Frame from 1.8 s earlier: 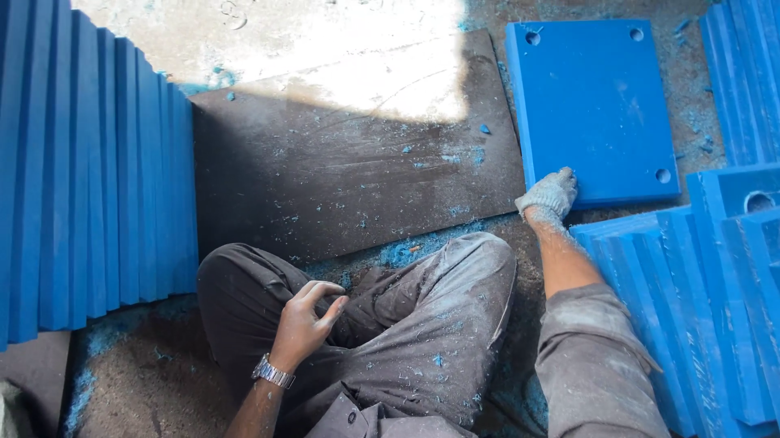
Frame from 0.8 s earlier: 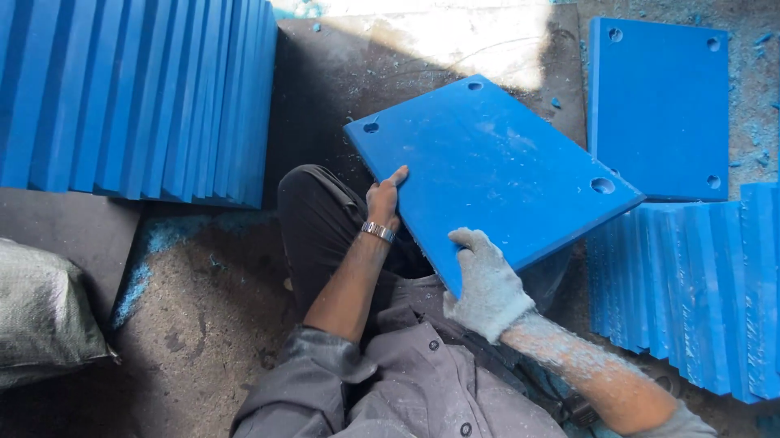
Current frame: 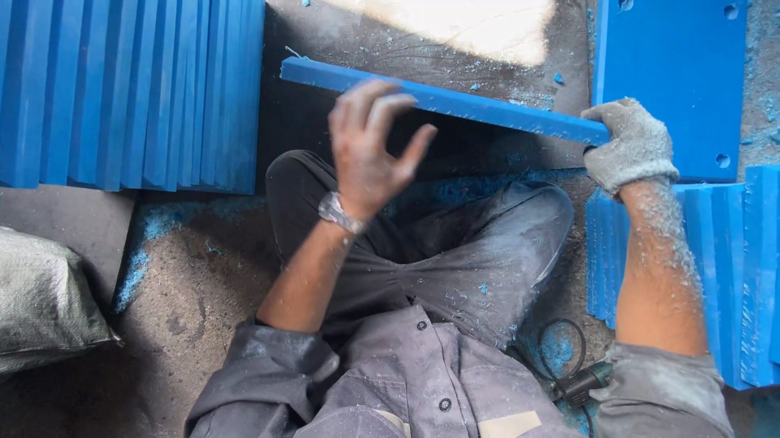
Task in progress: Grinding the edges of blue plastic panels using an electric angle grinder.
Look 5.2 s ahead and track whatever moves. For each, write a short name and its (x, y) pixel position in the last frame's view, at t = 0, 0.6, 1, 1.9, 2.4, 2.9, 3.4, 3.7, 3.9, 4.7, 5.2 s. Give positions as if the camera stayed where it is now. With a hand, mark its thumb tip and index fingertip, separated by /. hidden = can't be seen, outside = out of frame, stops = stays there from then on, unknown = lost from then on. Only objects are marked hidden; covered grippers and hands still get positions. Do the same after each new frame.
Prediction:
blue plastic panel with corner holes: (445, 105) (485, 106) (483, 118) (458, 86) (489, 122) (494, 120) (487, 138) (482, 142) (475, 145) (479, 147) (467, 146)
electric angle grinder: (587, 381) (587, 381) (587, 381) (626, 424) (618, 410) outside outside outside outside outside outside
left hand: (428, 132)/(406, 109) (378, 120)/(353, 90) (449, 136)/(439, 94) (404, 81)/(384, 75) (458, 127)/(437, 96) (453, 134)/(432, 99) (452, 156)/(439, 120) (457, 158)/(440, 127) (454, 160)/(436, 129) (451, 164)/(434, 133) (447, 163)/(429, 135)
right hand: (596, 149)/(587, 123) (620, 115)/(612, 90) (580, 173)/(621, 155) (561, 414)/outside (571, 387)/(581, 399) outside (710, 366)/(653, 287) (697, 296)/(662, 242) (711, 259)/(678, 221) (678, 243)/(656, 211) (594, 249)/(583, 217)

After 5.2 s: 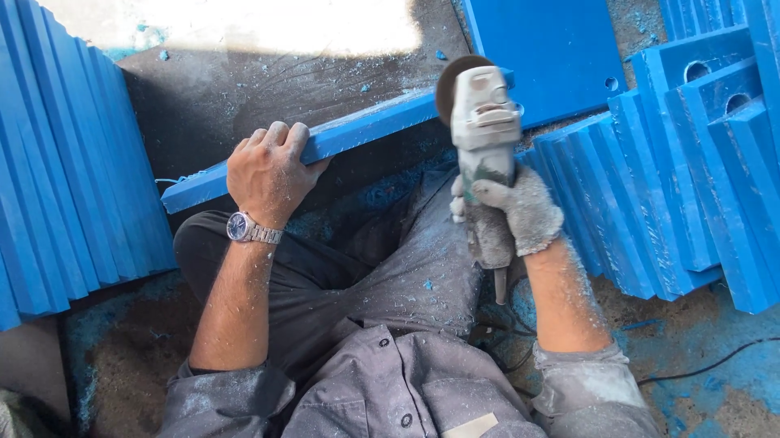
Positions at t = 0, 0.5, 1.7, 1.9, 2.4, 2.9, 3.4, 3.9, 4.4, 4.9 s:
blue plastic panel with corner holes: (341, 135) (344, 136) (348, 133) (346, 130) (331, 120) (332, 121) (332, 118) (326, 116) stops
electric angle grinder: (485, 164) (476, 174) (465, 175) (469, 169) (435, 166) (360, 192) (375, 183) (394, 177) (374, 187) (313, 208)
left hand: (330, 156)/(300, 136) (332, 157)/(303, 135) (332, 151)/(302, 129) (332, 153)/(304, 128) (247, 172)/(203, 161) (244, 171)/(193, 159) (245, 169)/(182, 155) (246, 171)/(194, 157) stops
right hand: (472, 192)/(463, 165) (464, 201)/(455, 172) (456, 199)/(443, 175) (460, 190)/(448, 165) (433, 182)/(418, 158) (347, 227)/(347, 199) (362, 211)/(361, 189) (384, 197)/(378, 172) (367, 207)/(360, 185) (307, 231)/(308, 213)

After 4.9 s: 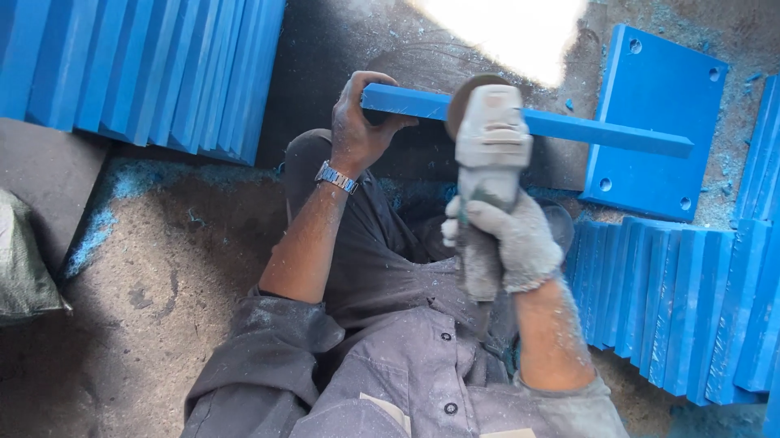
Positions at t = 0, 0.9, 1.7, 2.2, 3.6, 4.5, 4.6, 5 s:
blue plastic panel with corner holes: (526, 122) (520, 125) (517, 123) (518, 124) (533, 136) (529, 135) (530, 135) (535, 138)
electric angle grinder: (487, 189) (463, 193) (460, 203) (447, 205) (495, 204) (458, 201) (475, 205) (478, 218)
right hand: (476, 205)/(469, 189) (448, 218)/(446, 190) (444, 229)/(442, 203) (437, 222)/(427, 203) (476, 226)/(478, 197) (440, 230)/(445, 198) (457, 232)/(460, 203) (469, 240)/(461, 214)

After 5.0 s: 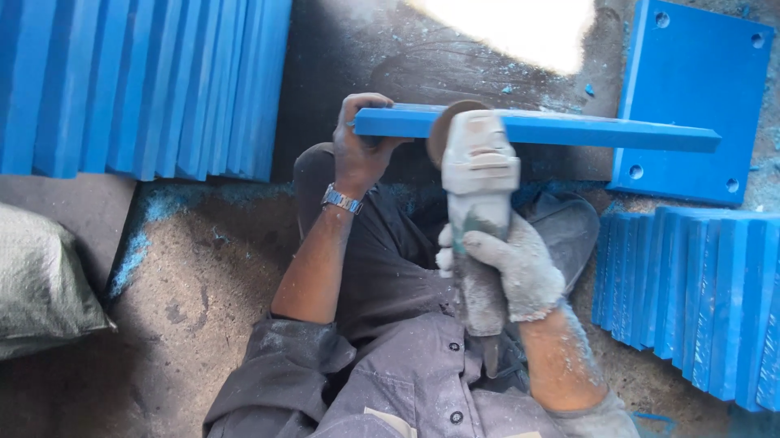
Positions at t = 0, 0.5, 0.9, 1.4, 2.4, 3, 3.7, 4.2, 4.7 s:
blue plastic panel with corner holes: (536, 127) (524, 138) (534, 117) (537, 111) (542, 95) (537, 106) (542, 104) (525, 98) (528, 101)
electric angle grinder: (479, 217) (674, 243) (700, 272) (689, 286) (718, 263) (722, 237) (728, 236) (634, 217) (579, 205)
left hand: (414, 134)/(382, 102) (415, 142)/(386, 110) (422, 125)/(404, 89) unknown
right hand: (470, 240)/(463, 214) (681, 246)/(643, 224) (712, 286)/(677, 250) (693, 300)/(663, 261) (729, 287)/(692, 235) (721, 254)/(691, 210) (719, 252)/(691, 208) (615, 242)/(602, 204) (555, 230)/(556, 195)

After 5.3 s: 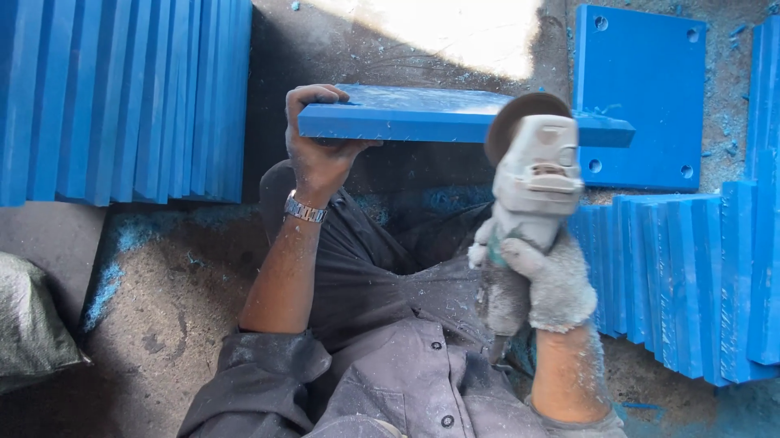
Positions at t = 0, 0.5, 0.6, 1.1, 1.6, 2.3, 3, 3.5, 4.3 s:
blue plastic panel with corner holes: (451, 116) (460, 120) (461, 121) (463, 121) (473, 124) (474, 125) (463, 137) (461, 139) (459, 145)
electric angle grinder: (524, 221) (485, 224) (494, 226) (514, 236) (434, 214) (393, 220) (613, 276) (529, 281) (644, 273)
left hand: (384, 143)/(333, 97) (385, 140)/(337, 96) (386, 142)/(337, 98) (386, 141)/(337, 100) (386, 133)/(339, 95) (384, 133)/(341, 97) (389, 147)/(348, 117) (381, 154)/(346, 130) (376, 168)/(344, 149)
right hand: (502, 248)/(501, 209) (459, 249)/(458, 212) (469, 252)/(468, 212) (499, 260)/(492, 219) (417, 244)/(418, 208) (381, 248)/(381, 214) (618, 285)/(581, 253) (533, 300)/(505, 270) (651, 283)/(622, 253)

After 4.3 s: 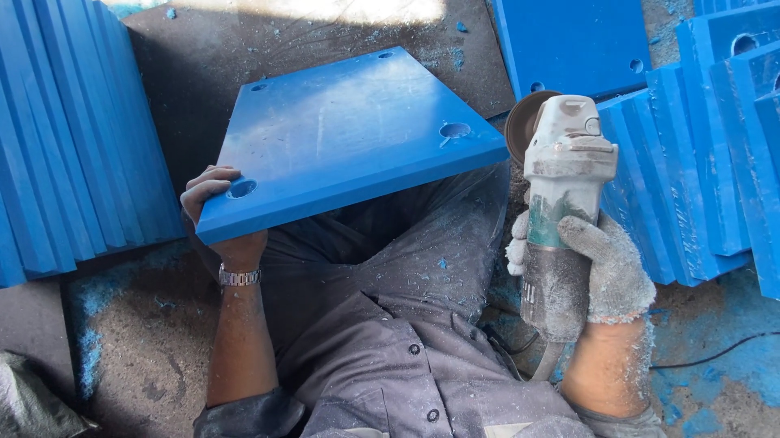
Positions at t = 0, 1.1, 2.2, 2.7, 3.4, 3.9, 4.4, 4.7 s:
blue plastic panel with corner holes: (347, 134) (342, 137) (342, 133) (347, 137) (351, 134) (336, 47) (253, 53) (339, 55)
electric angle grinder: (562, 213) (548, 208) (581, 211) (458, 263) (613, 256) (601, 252) (584, 245) (584, 227)
left hand: (267, 191)/(224, 185) (269, 199)/(230, 190) (270, 197)/(230, 190) (269, 190)/(227, 185) (276, 192)/(234, 183) (231, 86)/(173, 63) outside outside
right hand: (565, 226)/(541, 195) (542, 219)/(528, 195) (581, 219)/(558, 197) (459, 287)/(435, 255) (628, 254)/(584, 232) (621, 255)/(574, 225) (604, 248)/(559, 221) (599, 236)/(559, 207)

